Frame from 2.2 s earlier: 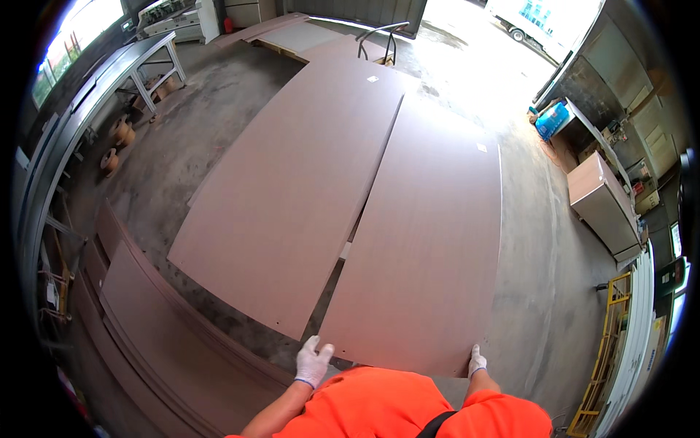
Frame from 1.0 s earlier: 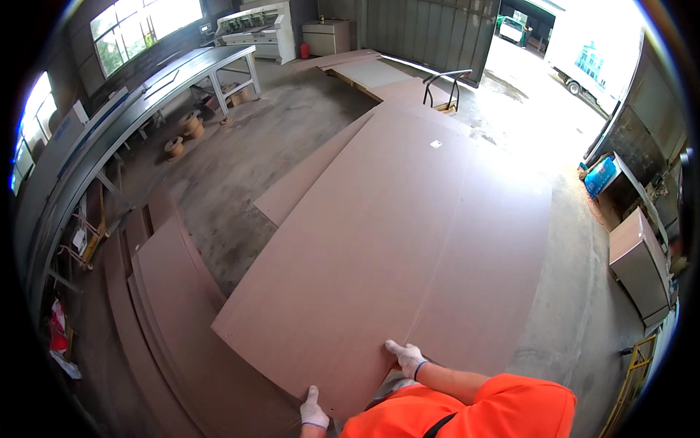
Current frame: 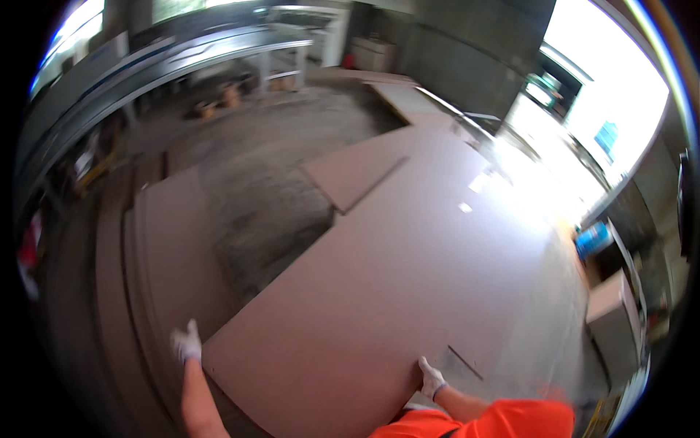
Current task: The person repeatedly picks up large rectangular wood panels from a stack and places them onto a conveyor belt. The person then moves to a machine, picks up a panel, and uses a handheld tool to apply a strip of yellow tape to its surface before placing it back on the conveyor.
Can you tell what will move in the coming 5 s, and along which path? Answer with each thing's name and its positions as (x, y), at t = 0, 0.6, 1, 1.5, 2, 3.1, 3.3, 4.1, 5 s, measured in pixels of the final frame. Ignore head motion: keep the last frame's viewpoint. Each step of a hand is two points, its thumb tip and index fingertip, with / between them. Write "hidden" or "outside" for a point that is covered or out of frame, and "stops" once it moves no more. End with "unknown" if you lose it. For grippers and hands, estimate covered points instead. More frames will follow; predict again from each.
long brown wood panel: (366, 290) (347, 305) (302, 307) (192, 318) (167, 330) (194, 317) (201, 318) (212, 330) (199, 327)
left hand: (192, 321)/(185, 330) (235, 285)/(230, 301) (150, 353)/(149, 373) unknown
right hand: (421, 359)/(413, 363) (457, 327)/(432, 328) (427, 325)/(393, 324) (305, 316)/(288, 328) (253, 310)/(259, 322) (235, 304)/(244, 305) (230, 294)/(238, 294) (240, 316)/(247, 320) (261, 360)/(272, 357)

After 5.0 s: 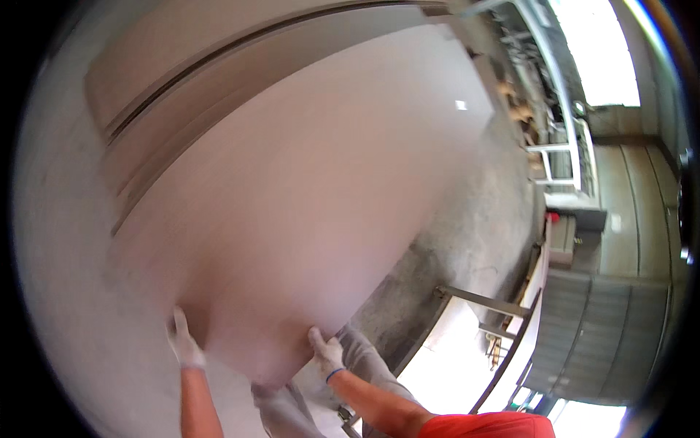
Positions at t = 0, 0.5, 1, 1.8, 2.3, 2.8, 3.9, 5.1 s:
long brown wood panel: (312, 186) (376, 175) (359, 181) (379, 176) (393, 174) (364, 193) (463, 224) (666, 252)
left hand: (177, 311)/(177, 304) (203, 300)/(187, 294) (141, 236)/(129, 225) (135, 238)/(127, 233) (127, 209)/(123, 207) (141, 200)/(132, 195) (210, 297)/(198, 283) (422, 412)/(417, 405)
right hand: (312, 328)/(316, 329) (332, 311)/(332, 308) (330, 310)/(329, 306) (335, 319)/(332, 316) (335, 310)/(338, 303) (333, 312)/(335, 307) (318, 333)/(322, 333) outside

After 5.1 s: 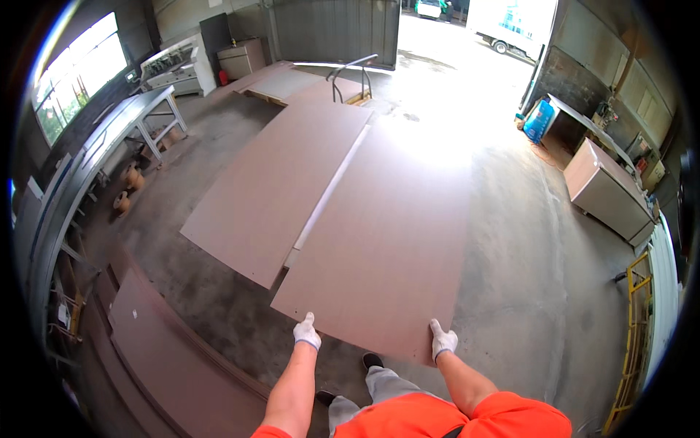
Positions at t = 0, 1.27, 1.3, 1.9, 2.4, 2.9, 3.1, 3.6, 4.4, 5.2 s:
medium brown wood panel with label: (388, 230) (230, 379) (229, 389) outside (176, 403) (168, 384) (162, 359) stops
shorter brown wood panel: (282, 186) (282, 186) (282, 186) (282, 186) (282, 186) (282, 186) (282, 186) (283, 187) (243, 294) (172, 392)
left hand: (309, 311)/(309, 312) outside outside unknown
right hand: (434, 322)/(441, 330) (296, 323)/(299, 327) (286, 329)/(290, 333) (254, 401)/(260, 403) (218, 391)/(222, 390) (234, 396)/(235, 388) (273, 385)/(279, 385) (296, 257)/(299, 263) (338, 272)/(332, 281) (202, 331)/(207, 334)

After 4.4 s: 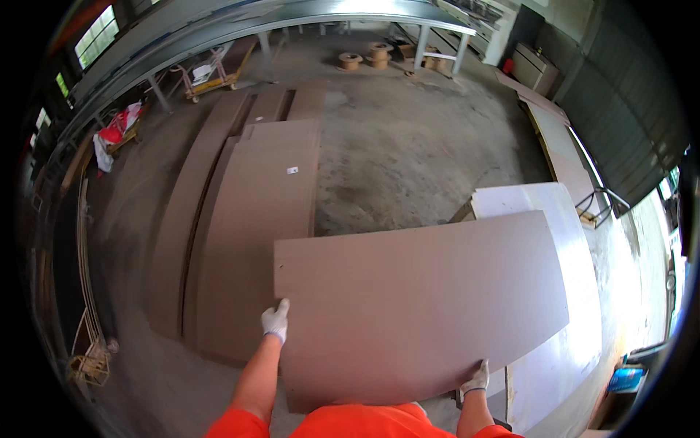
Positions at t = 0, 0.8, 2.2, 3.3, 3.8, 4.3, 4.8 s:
shorter brown wood panel: (421, 307) (252, 290) (265, 236) (258, 261) (256, 229) stops
left hand: (284, 301)/(283, 315) (184, 392)/(194, 394) (294, 379)/(297, 373) (302, 386)/(312, 391) (302, 307)/(306, 312) (299, 222)/(293, 229) (328, 129)/(324, 136)
right hand: (485, 358)/(470, 354) (333, 272)/(332, 277) (313, 163)/(322, 150) (311, 155)/(317, 155) (370, 224)/(378, 218) (408, 230)/(415, 239) (431, 166)/(432, 176)

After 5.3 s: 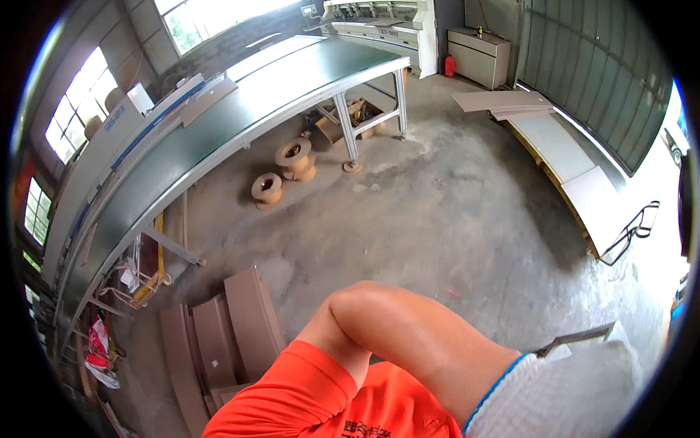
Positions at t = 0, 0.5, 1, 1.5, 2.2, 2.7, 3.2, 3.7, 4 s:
right hand: (461, 379)/(458, 386) (487, 223)/(485, 232) (499, 181)/(497, 187) (487, 87)/(486, 88) (446, 66)/(446, 67) (408, 44)/(410, 46) (385, 36)/(385, 38) (345, 24)/(344, 26) (353, 31)/(354, 33)

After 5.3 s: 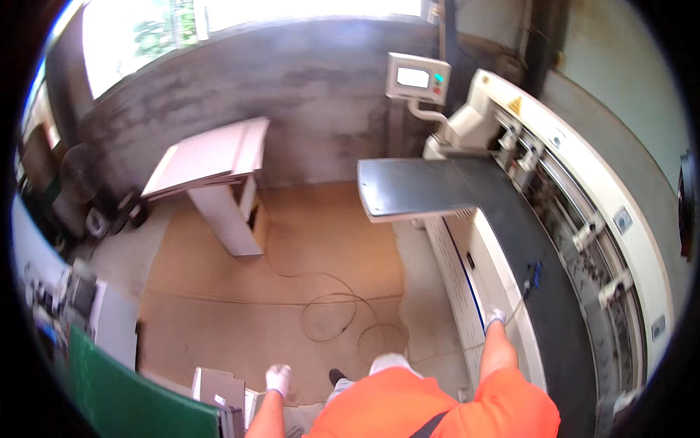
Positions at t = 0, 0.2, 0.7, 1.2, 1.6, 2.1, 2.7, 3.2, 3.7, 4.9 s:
blue air blow gun with hose: (534, 276) (534, 276) (530, 268) (483, 239) (535, 282) (536, 301) (537, 303) (538, 303) (515, 272) (246, 164)
white sliding clamp with black knob: (526, 166) (526, 166) (526, 166) (526, 166) (526, 166) (539, 192) (548, 193) (560, 201) (563, 200) hidden
left hand: (286, 368)/(287, 369) (261, 329)/(261, 327) (271, 348)/(272, 348) (309, 256)/(309, 257) (490, 176)/(489, 171) (552, 170)/(550, 162) (561, 170)/(557, 173) (566, 190)/(566, 184) (427, 223)/(424, 220) (228, 185)/(228, 191)
right hand: (487, 303)/(487, 307) (497, 312)/(503, 319) (514, 289)/(535, 277) (468, 243)/(472, 246) (523, 277)/(524, 284) (528, 292)/(527, 296) (528, 294)/(528, 298) (529, 295)/(528, 299) (501, 272)/(504, 271) (244, 170)/(243, 174)

